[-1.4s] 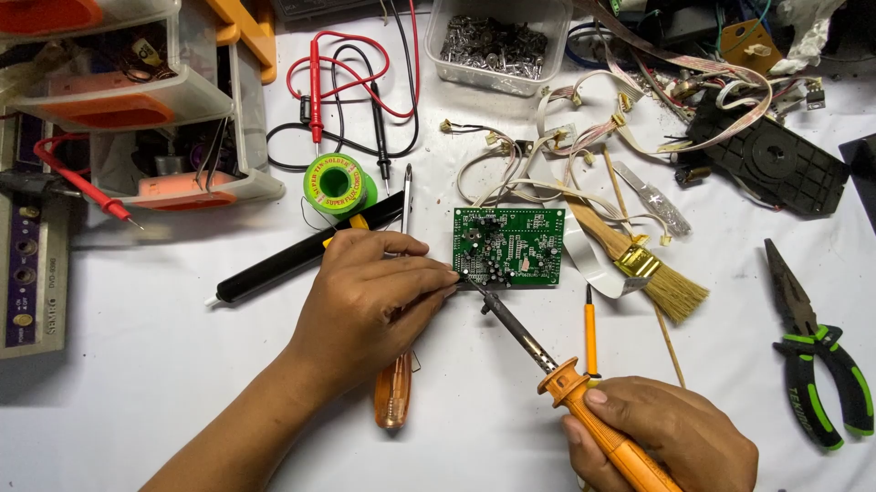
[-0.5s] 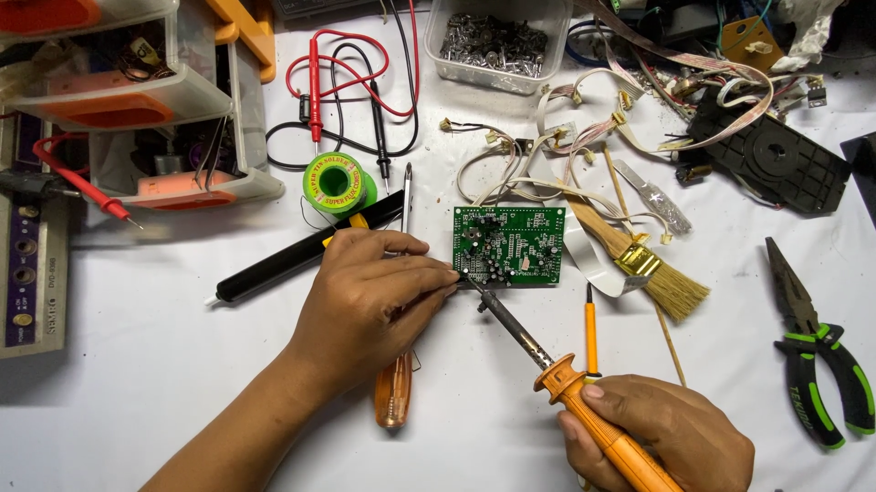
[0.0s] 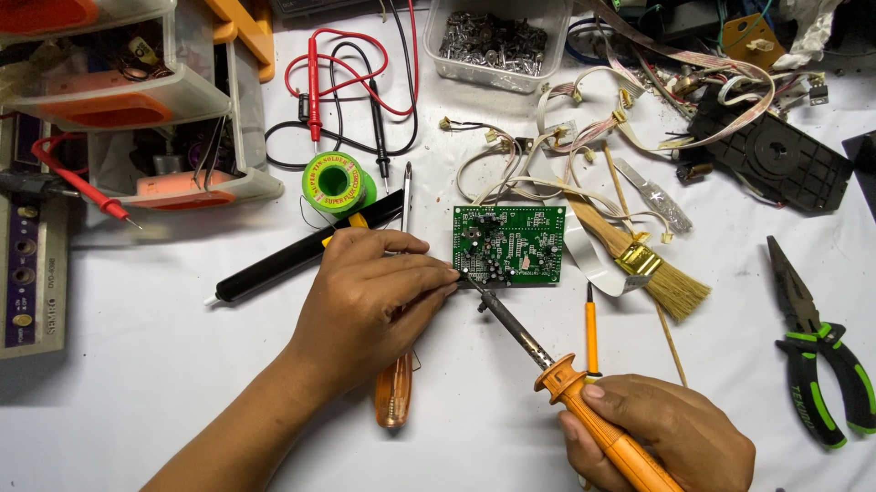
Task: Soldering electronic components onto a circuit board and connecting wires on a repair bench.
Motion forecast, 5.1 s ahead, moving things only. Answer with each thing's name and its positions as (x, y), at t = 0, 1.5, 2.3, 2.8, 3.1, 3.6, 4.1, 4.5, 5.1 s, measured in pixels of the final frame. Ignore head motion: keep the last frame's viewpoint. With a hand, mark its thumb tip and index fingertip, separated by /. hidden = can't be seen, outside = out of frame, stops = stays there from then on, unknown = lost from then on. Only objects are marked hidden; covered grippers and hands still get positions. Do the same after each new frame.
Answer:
right hand: (568, 409)/(588, 390) (575, 416)/(594, 394) (567, 417)/(589, 395) (565, 415)/(588, 392) (553, 419)/(582, 400) stops

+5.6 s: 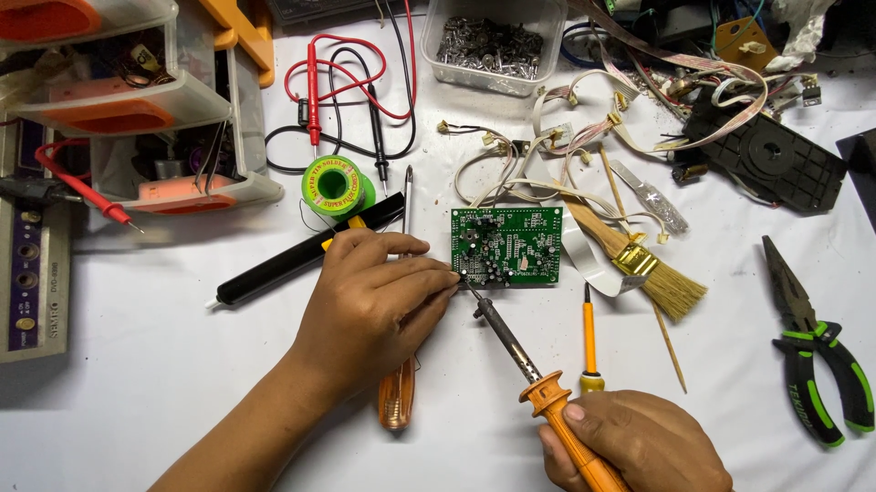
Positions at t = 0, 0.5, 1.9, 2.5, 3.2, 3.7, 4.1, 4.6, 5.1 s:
orange-handled soldering iron: (546, 396) (555, 396) (742, 435) (560, 405) (553, 393) (551, 394) (550, 392) (553, 397) (554, 400)
right hand: (548, 416)/(575, 393) (558, 419)/(583, 396) (805, 462)/(741, 463) (571, 432)/(587, 423) (561, 419)/(581, 412) (561, 418)/(579, 411) (561, 418)/(580, 410) (565, 420)/(581, 412) (566, 425)/(582, 413)

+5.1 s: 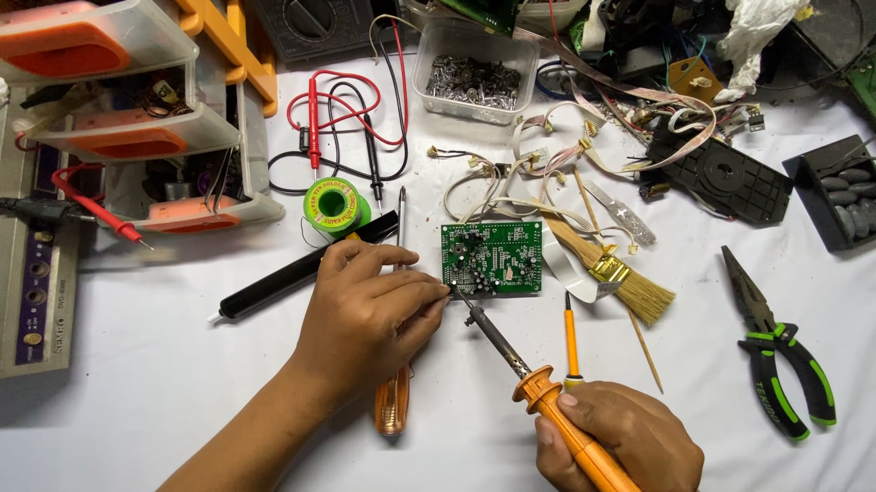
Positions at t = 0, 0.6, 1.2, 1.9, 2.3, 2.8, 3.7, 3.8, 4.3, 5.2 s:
orange-handled soldering iron: (538, 390) (535, 389) (534, 389) (532, 391) (535, 392) (534, 391) (532, 387) (531, 387) (531, 387) (572, 416)
right hand: (550, 412)/(562, 399) (544, 411)/(560, 402) (543, 412)/(558, 401) (543, 412)/(557, 402) (544, 412)/(560, 403) (545, 412)/(559, 403) (542, 408)/(556, 397) (542, 410)/(556, 397) (541, 410)/(555, 399) (584, 441)/(605, 422)

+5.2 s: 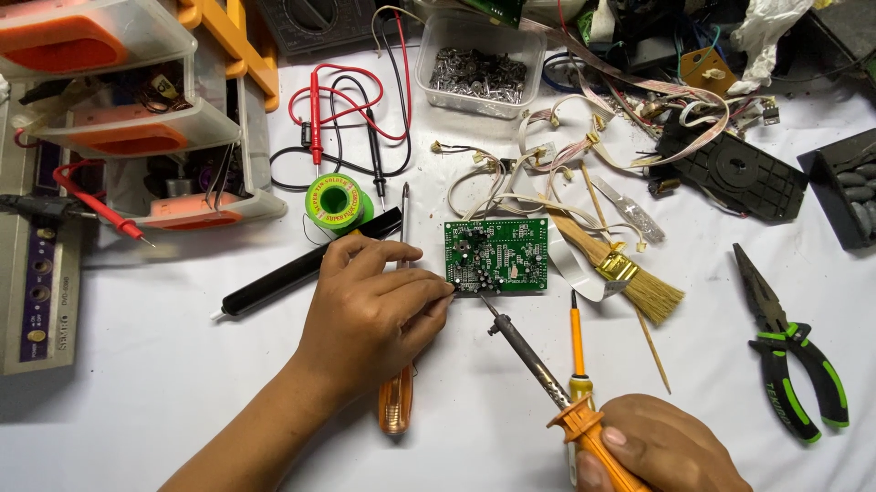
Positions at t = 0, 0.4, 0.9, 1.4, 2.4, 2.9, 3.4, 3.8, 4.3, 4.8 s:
orange-handled soldering iron: (578, 418) (593, 417) (609, 421) (629, 415) (677, 369) (676, 367) (637, 379) (628, 380) (622, 391) (596, 402)
green solder wire spool: (338, 204) (338, 204) (338, 204) (338, 204) (346, 208) (249, 146) (326, 325) (321, 322) stops
left hand: (443, 289)/(443, 298) (444, 291)/(446, 296) (446, 291)/(448, 295) (444, 296)/(443, 284) (361, 248)/(366, 191) (272, 198)/(279, 139) (340, 357)/(352, 308) (325, 376)/(347, 362) (317, 372)/(326, 375) (424, 339)/(416, 354)
right hand: (590, 444)/(611, 425) (604, 447)/(630, 425) (621, 454)/(651, 425) (648, 448)/(673, 423) (709, 407)/(720, 368) (699, 392)/(693, 374) (660, 414)/(680, 390) (650, 411)/(668, 391) (642, 425)/(662, 403) (617, 431)/(634, 413)

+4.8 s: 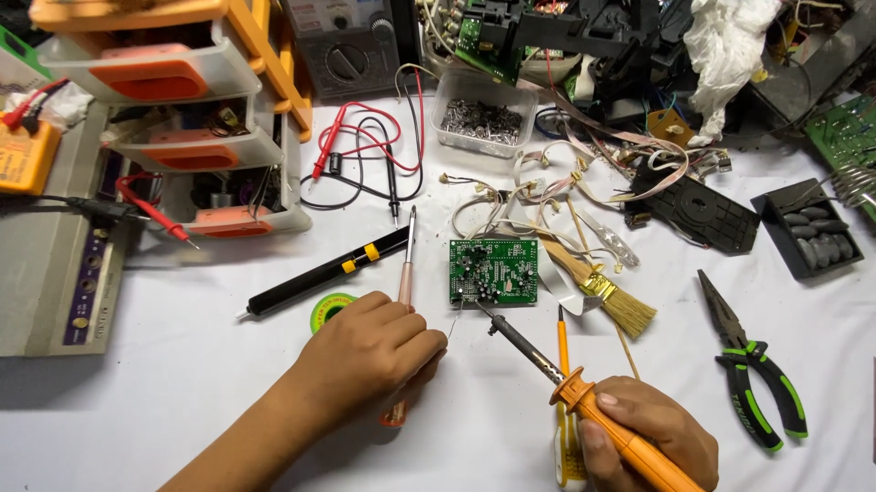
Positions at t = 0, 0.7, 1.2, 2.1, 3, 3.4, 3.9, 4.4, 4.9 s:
orange-handled soldering iron: (574, 392) (551, 381) (544, 375) (542, 374) (541, 374) (540, 374) (547, 375) (540, 372) (539, 373)
left hand: (427, 336)/(420, 349) (424, 322)/(422, 343) (423, 323)/(418, 344) (420, 318)/(414, 345) (417, 314)/(413, 344) (419, 318)/(415, 344) (422, 320)/(419, 342) stops
right hand: (591, 417)/(605, 400) (564, 405)/(576, 388) (557, 397)/(569, 384) (555, 396)/(566, 384) (552, 397)/(565, 383) (551, 397)/(563, 382) (557, 399)/(571, 384) (550, 396)/(561, 381) (547, 398)/(561, 384)

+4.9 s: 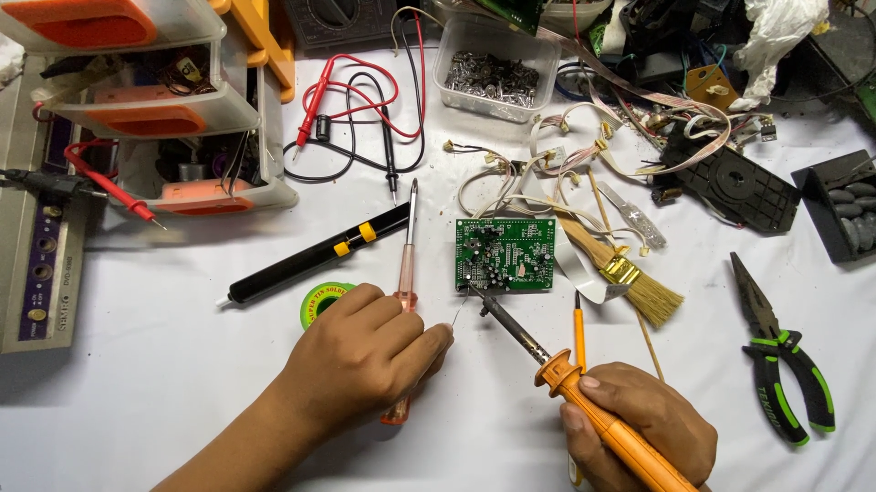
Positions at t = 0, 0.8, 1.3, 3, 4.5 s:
orange-handled soldering iron: (560, 373) (558, 372) (559, 371) outside outside
left hand: (433, 312)/(427, 336) (433, 312)/(427, 335) (433, 315)/(425, 337) (338, 274)/(335, 267) (308, 266)/(322, 226)
right hand: (570, 401)/(586, 386) (568, 400)/(584, 386) (568, 401)/(584, 385) outside (581, 341)/(596, 237)

